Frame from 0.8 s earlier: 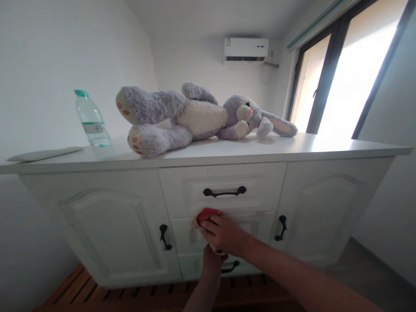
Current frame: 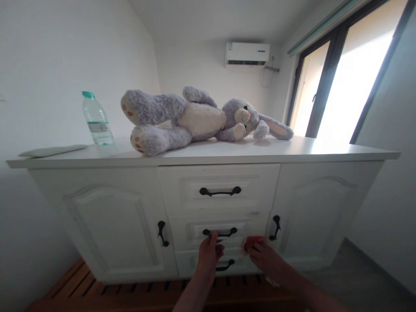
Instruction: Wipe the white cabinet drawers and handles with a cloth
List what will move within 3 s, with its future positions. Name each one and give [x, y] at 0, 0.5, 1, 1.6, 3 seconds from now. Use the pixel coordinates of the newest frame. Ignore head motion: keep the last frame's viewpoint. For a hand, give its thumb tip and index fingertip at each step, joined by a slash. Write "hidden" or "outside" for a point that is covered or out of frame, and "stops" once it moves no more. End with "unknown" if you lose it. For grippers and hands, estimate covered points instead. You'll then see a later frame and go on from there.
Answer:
red and white cloth: [254, 244] [224, 238] [189, 230] [238, 229] [211, 232]
left hand: [218, 230]/[220, 237] [215, 252]/[220, 258] [190, 246]/[183, 239] [255, 244]/[241, 229] [226, 246]/[214, 230]

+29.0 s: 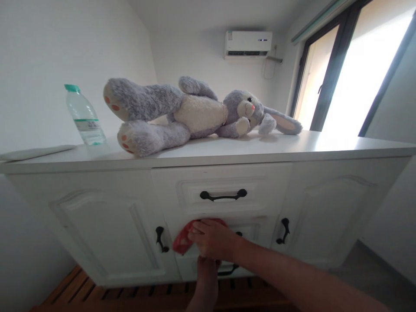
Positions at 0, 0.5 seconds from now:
red and white cloth: [190, 234] [260, 233]
right hand: [194, 248]/[194, 244] [283, 241]/[272, 237]

